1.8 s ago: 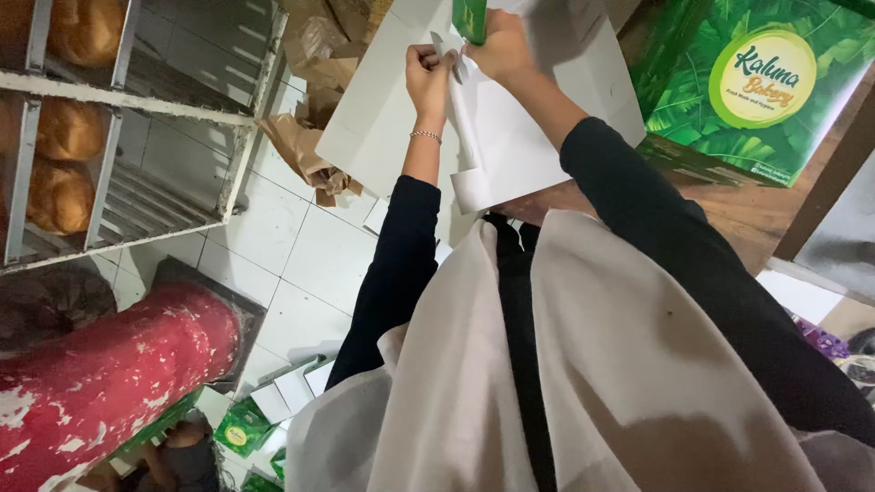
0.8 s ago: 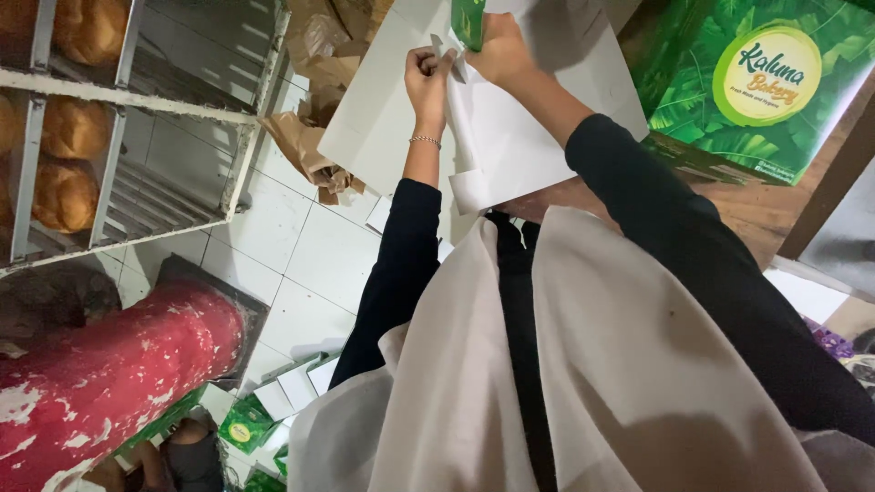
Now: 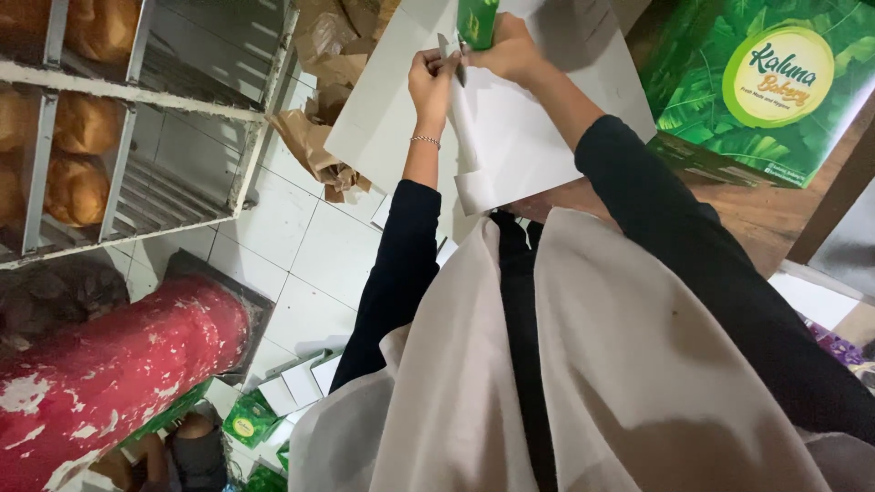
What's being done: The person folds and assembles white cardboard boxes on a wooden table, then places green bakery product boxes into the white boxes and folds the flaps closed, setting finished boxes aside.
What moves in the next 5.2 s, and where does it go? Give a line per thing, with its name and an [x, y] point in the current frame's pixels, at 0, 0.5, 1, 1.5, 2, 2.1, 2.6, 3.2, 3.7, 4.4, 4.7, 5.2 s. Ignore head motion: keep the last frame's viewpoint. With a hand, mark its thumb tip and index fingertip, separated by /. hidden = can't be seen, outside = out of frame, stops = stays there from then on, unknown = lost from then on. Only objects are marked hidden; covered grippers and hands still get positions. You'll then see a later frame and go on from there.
green Kaluna Bakery cardboard box with white interior: [533, 105] [537, 94] [526, 99] [520, 96] [528, 89] [526, 86] [519, 89] [521, 88] [518, 89] [524, 81] [527, 87] [521, 115]
left hand: [456, 53]/[444, 55] [465, 59]/[440, 46] [459, 51]/[440, 59] [451, 53]/[435, 50] [452, 45]/[434, 40] [454, 43]/[436, 40] [449, 48]/[434, 45] [448, 38]/[432, 34] [441, 43]/[434, 45] [451, 69]/[441, 40] [462, 87]/[442, 45] [452, 134]/[448, 139]
right hand: [464, 58]/[474, 43] [464, 39]/[462, 39] [454, 52]/[455, 55] [452, 50]/[454, 52] [453, 39]/[453, 44] [452, 36]/[452, 41] [451, 39]/[459, 33] [450, 37]/[449, 40] [448, 44]/[444, 50] [453, 42]/[464, 22] [455, 44]/[459, 37] [461, 119]/[472, 104]

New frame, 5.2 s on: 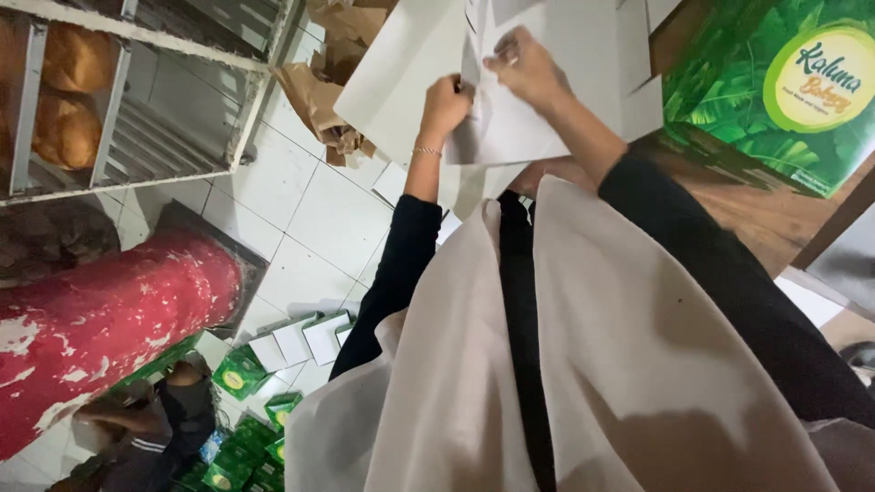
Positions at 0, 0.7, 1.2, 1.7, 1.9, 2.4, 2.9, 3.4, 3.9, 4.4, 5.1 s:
green Kaluna Bakery cardboard box with white interior: [547, 71] [560, 91] [561, 93] [569, 94] [570, 94] [573, 99] [573, 100] [577, 97] [577, 94] stops
left hand: [470, 87]/[465, 93] [472, 92]/[471, 80] [473, 107]/[466, 101] [484, 110]/[476, 111] [489, 107]/[482, 107] [500, 107]/[486, 107] [501, 107]/[488, 108] [495, 109]/[490, 106] [495, 108]/[492, 104] [498, 107]/[493, 105] [499, 112]/[483, 105]
right hand: [484, 69]/[496, 54] [491, 164]/[491, 154] [501, 125]/[519, 116] [500, 119]/[505, 98] [503, 117]/[507, 99] [509, 118]/[516, 98] [510, 118]/[516, 97] [508, 120]/[514, 96] [506, 118]/[514, 99] [507, 117]/[514, 104] [504, 103]/[501, 101]

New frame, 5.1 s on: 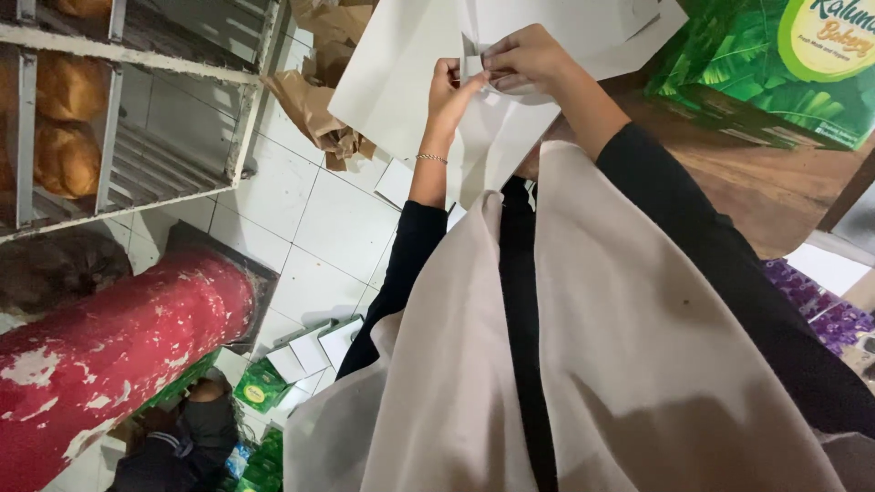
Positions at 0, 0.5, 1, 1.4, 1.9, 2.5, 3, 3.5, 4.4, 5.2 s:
green Kaluna Bakery cardboard box with white interior: [558, 41] [556, 45] [555, 46] [557, 43] [552, 40] [543, 40] [514, 55] [510, 56] [481, 61] [473, 65]
left hand: [484, 72]/[468, 67] [490, 79]/[461, 70] [484, 79]/[464, 71] [482, 80]/[462, 67] [471, 62]/[458, 60] [459, 62]/[447, 60] [438, 68]/[419, 55] [573, 125]/[551, 87] [510, 78]/[496, 81] [505, 82]/[507, 52]
right hand: [488, 61]/[486, 60] [487, 68]/[482, 64] [485, 67]/[481, 62] [490, 59]/[480, 55] [472, 62]/[474, 51] [471, 65]/[463, 53] [563, 56]/[548, 44] [578, 49]/[589, 45] [540, 67]/[558, 58] [528, 64]/[548, 53]

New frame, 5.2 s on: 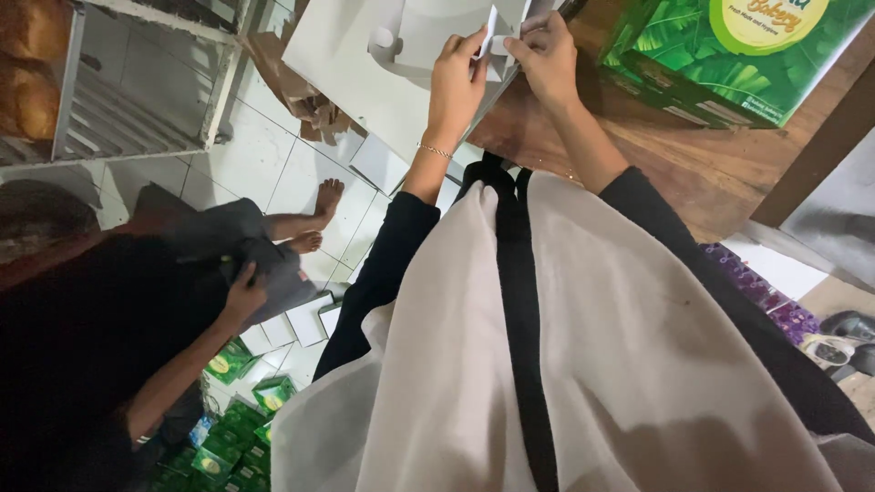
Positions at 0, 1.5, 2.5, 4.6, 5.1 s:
green Kaluna Bakery cardboard box with white interior: [454, 36] [452, 36] [454, 39] hidden [430, 73]
left hand: [485, 55]/[488, 23] [493, 66]/[496, 38] [500, 58]/[509, 44] unknown
right hand: [509, 39]/[529, 30] [508, 54]/[525, 40] [499, 57]/[526, 38] unknown

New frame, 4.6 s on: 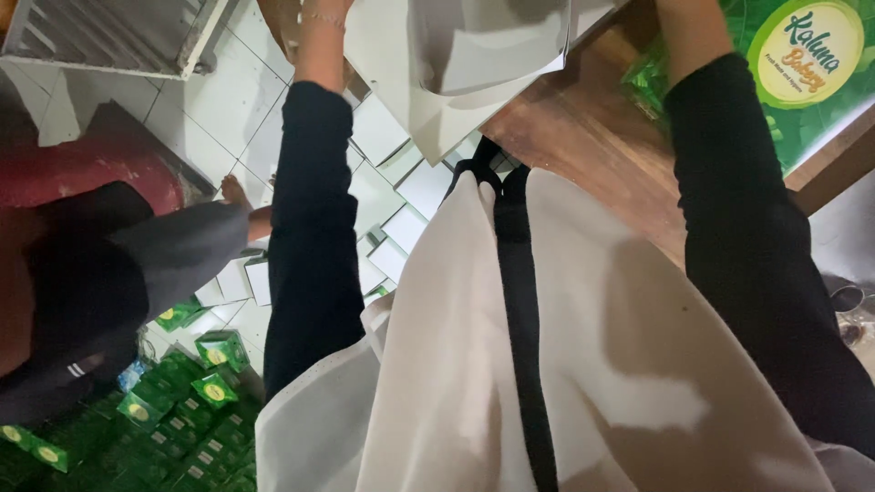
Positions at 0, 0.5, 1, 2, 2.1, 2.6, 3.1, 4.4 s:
green Kaluna Bakery cardboard box with white interior: hidden [492, 30] [473, 27] [491, 37] [494, 39] [494, 21] [494, 15] [506, 3]

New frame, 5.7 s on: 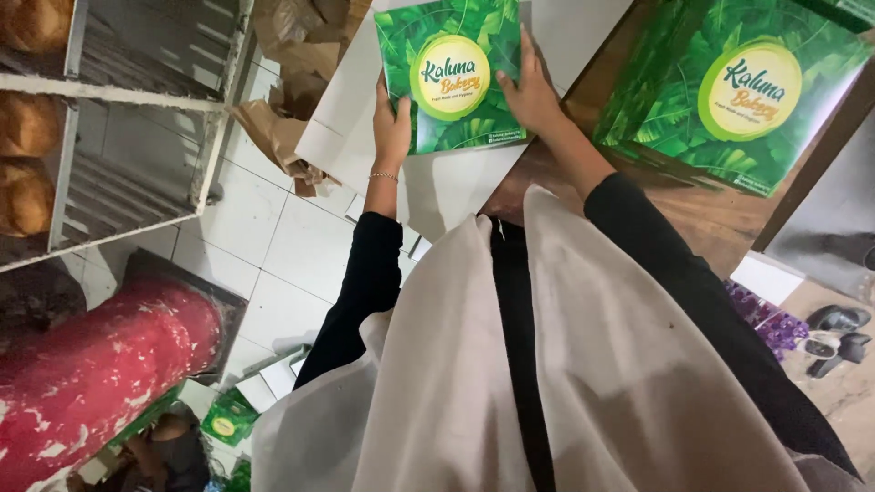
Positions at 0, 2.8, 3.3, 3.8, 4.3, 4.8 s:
left hand: [405, 98]/[385, 66] outside [516, 72]/[519, 56] [535, 51]/[538, 28] [519, 49]/[530, 15] [524, 36]/outside

